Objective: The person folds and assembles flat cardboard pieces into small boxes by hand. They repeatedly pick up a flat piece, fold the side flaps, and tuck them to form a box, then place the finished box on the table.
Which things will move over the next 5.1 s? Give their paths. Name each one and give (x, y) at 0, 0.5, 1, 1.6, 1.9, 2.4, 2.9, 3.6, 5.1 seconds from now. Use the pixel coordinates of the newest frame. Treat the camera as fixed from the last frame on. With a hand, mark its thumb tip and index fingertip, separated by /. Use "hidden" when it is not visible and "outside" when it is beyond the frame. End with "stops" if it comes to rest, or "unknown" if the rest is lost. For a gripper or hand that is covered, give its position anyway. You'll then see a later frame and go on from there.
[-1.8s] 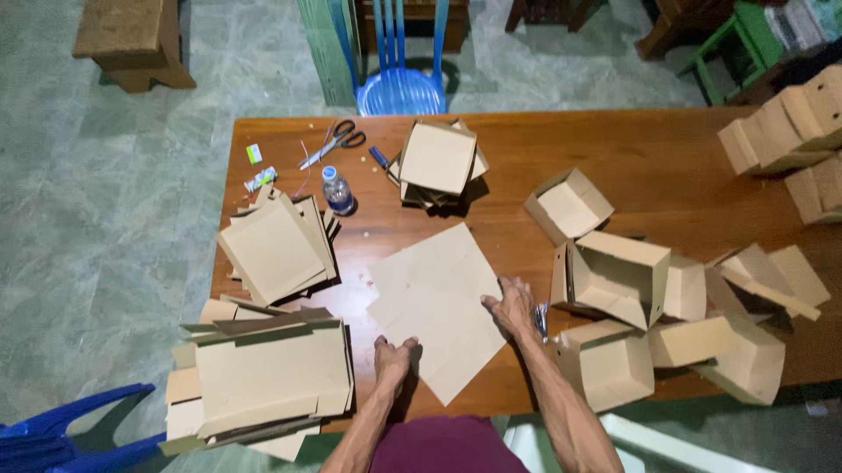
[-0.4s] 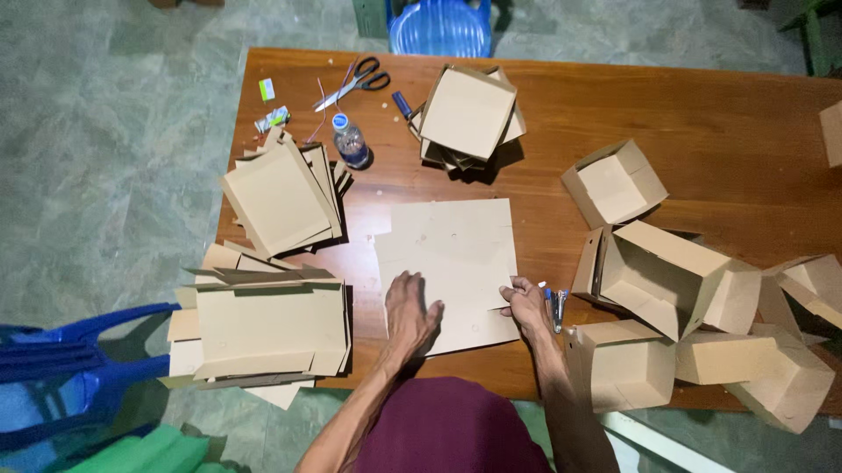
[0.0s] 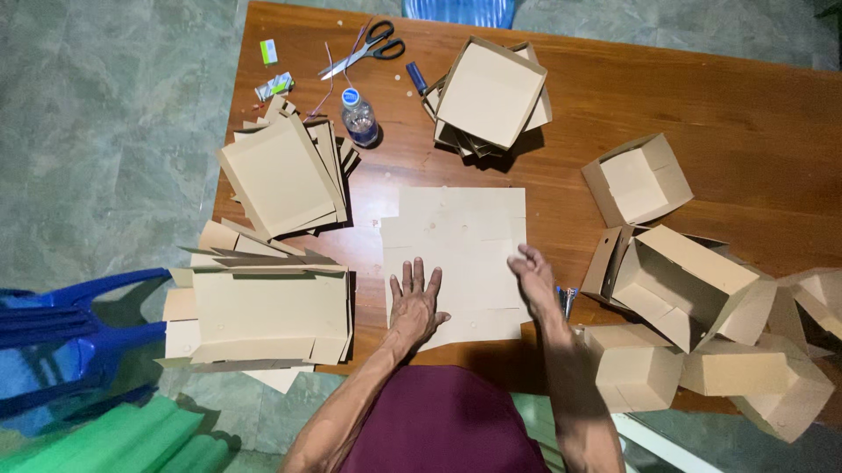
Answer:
die-cut cardboard box blank with two holes: (459, 267) (456, 260) (448, 288) (445, 292) (445, 293) (446, 302) (450, 303) (449, 306) (454, 301)
thin stack of flat cardboard sheets: (459, 266) (461, 254) (462, 241) stops
left hand: (448, 318)/(435, 268) (449, 320)/(435, 267) (447, 324)/(441, 271) (447, 325)/(440, 274) (451, 325)/(437, 276) (449, 326)/(437, 275) (451, 321)/(445, 298) (452, 302)/(449, 260) (460, 311)/(418, 256)
right hand: (509, 262)/(519, 248) (497, 213)/(510, 219) (501, 252)/(511, 260) (453, 242)/(450, 233) (458, 245)/(453, 239) (466, 266)/(450, 259) (464, 295)/(451, 274) (452, 293)/(455, 270) (464, 285)/(471, 262)

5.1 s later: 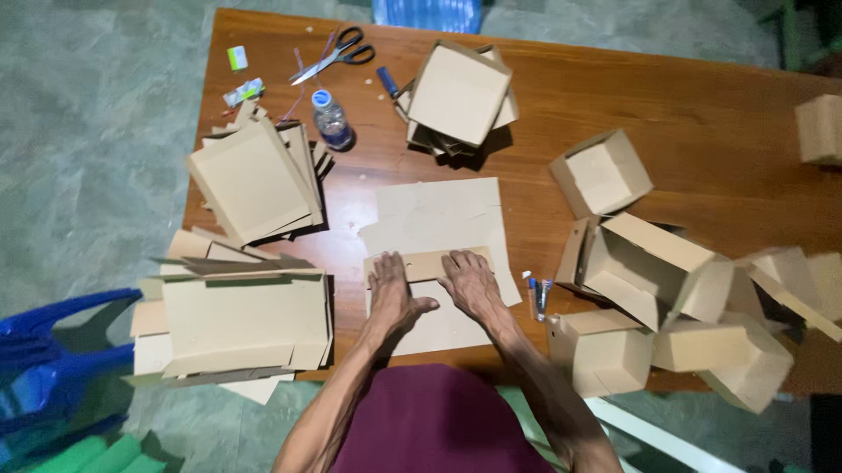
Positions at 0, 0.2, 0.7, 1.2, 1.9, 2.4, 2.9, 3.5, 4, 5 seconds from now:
die-cut cardboard box blank with two holes: (432, 297) (438, 300) (456, 250) (447, 263) (440, 271) (439, 280) (437, 287) (436, 291) (436, 288) (433, 294)
left hand: (438, 306)/(393, 255) (434, 292)/(386, 250) (420, 281)/(364, 278) (397, 284)/(397, 276) (383, 276)/(382, 267) (442, 312)/(426, 259) (444, 310)/(427, 258) (437, 298)/(427, 265) (440, 302)/(431, 248) (456, 315)/(410, 248)
right hand: (441, 280)/(446, 257) (461, 261)/(457, 257) (518, 288)/(515, 279) (460, 324)/(454, 334) (453, 232)/(449, 202) (456, 234)/(452, 224) (460, 254)/(449, 248) (445, 290)/(438, 266) (431, 293)/(440, 263) (477, 282)/(482, 259)

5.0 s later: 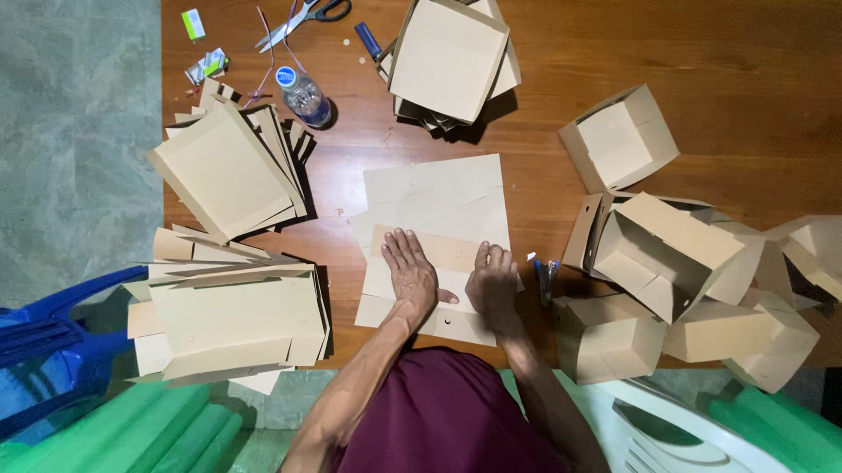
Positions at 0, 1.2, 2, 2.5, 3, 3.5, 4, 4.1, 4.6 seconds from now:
die-cut cardboard box blank with two holes: (434, 282) (429, 256) stops
left hand: (459, 303)/(407, 235) (445, 293)/(415, 248) (456, 314)/(462, 257) (459, 317)/(445, 249) unknown
right hand: (481, 267)/(486, 242) (488, 271)/(491, 257) (491, 220)/(488, 206) (483, 263)/(478, 257) (480, 276)/(475, 262) (477, 277)/(476, 262) (471, 288)/(473, 266) (472, 289)/(473, 267) (469, 292)/(470, 274)

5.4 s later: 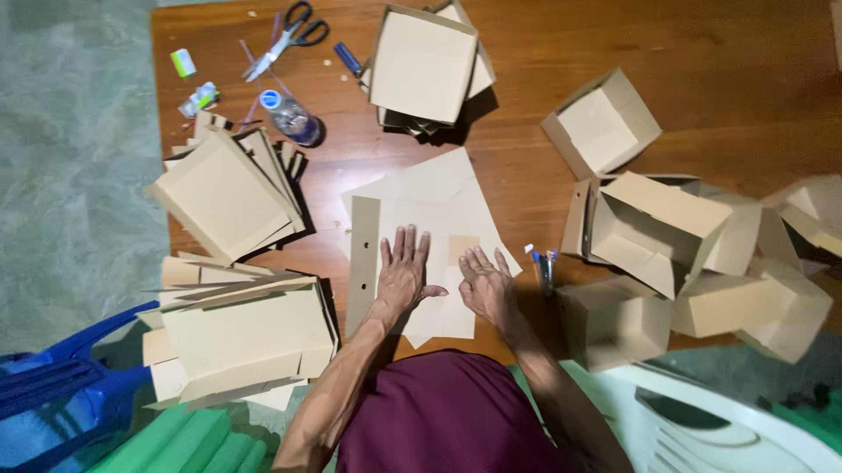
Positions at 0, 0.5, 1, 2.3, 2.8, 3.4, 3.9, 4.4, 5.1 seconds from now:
die-cut cardboard box blank with two holes: (418, 268) (430, 263) (433, 259) (438, 270) (440, 271) (437, 266) (439, 270) stops
left hand: (447, 290)/(422, 231) (374, 256)/(365, 244) (429, 296)/(375, 248) (430, 294)/(384, 243) (430, 297)/(389, 238) (437, 292)/(421, 228) (433, 296)/(439, 226) (453, 302)/(449, 225) (446, 265)/(437, 225)
right hand: (467, 279)/(463, 257) (459, 239)/(465, 232) (436, 223)/(431, 184) (445, 255)/(433, 239) (447, 269)/(436, 248) (460, 231)/(459, 221) (475, 247)/(458, 230) (472, 249)/(463, 226) (464, 249)/(464, 223)

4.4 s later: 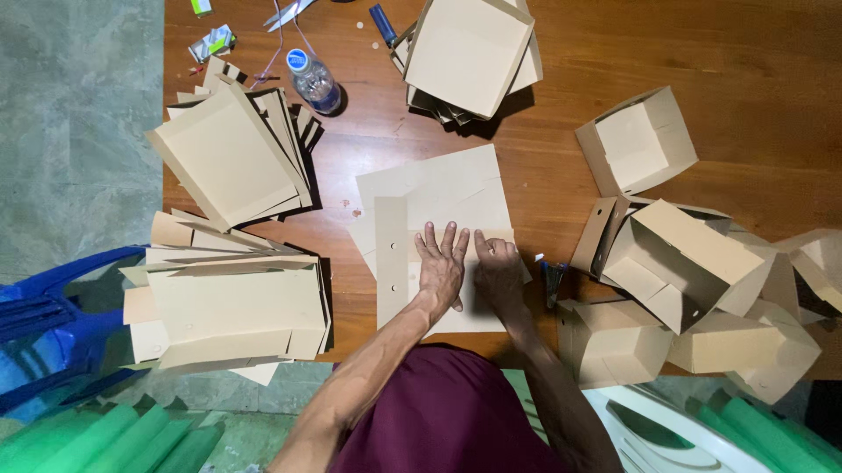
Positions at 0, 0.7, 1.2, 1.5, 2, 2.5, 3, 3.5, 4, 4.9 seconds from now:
left hand: (455, 307)/(464, 228) (452, 268)/(451, 225) (451, 300)/(418, 226) (455, 301)/(414, 229) (440, 304)/(398, 249) (427, 291)/(395, 256) (420, 297)/(393, 268) (418, 300)/(386, 252) (424, 298)/(392, 243) (422, 304)/(372, 245)
right hand: (484, 257)/(479, 231) (477, 255)/(481, 229) (469, 259)/(461, 224) (485, 260)/(489, 226) (440, 234)/(440, 212) (391, 216)/(396, 209) (405, 269)/(397, 259) (406, 280)/(396, 264) (423, 251)/(422, 240) (423, 250)/(417, 241)

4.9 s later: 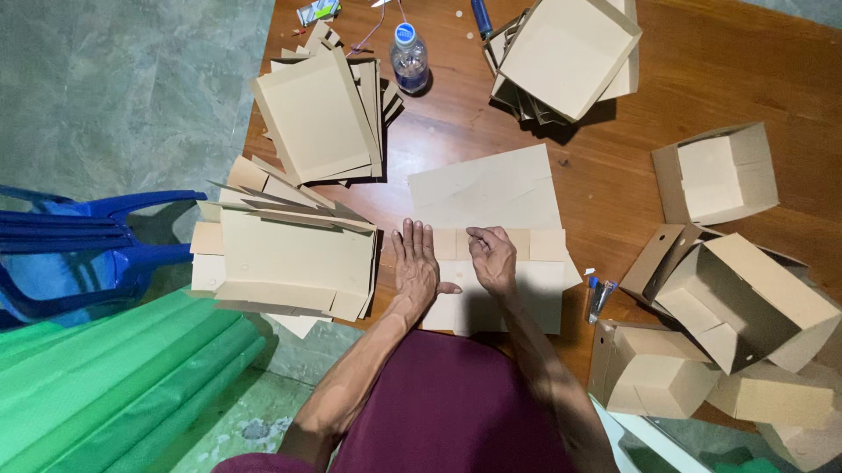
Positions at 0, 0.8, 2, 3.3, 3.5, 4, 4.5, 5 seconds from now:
die-cut cardboard box blank with two holes: (485, 279) (531, 299) (517, 275) (504, 279) (500, 281) (501, 277) (499, 277) (493, 279)
left hand: (461, 295)/(423, 228) (459, 261)/(477, 242) (490, 289)/(488, 272) (488, 307)/(470, 248) (488, 311)/(457, 248) (486, 307)/(489, 236) (491, 283)/(509, 238) (491, 278)/(511, 238)
right hand: (474, 241)/(469, 232) (578, 315)/(620, 311) (566, 241)/(558, 229) (517, 276)/(508, 256) (513, 283)/(505, 261) (501, 279)/(503, 260) (515, 283)/(524, 254) (515, 276)/(532, 253)

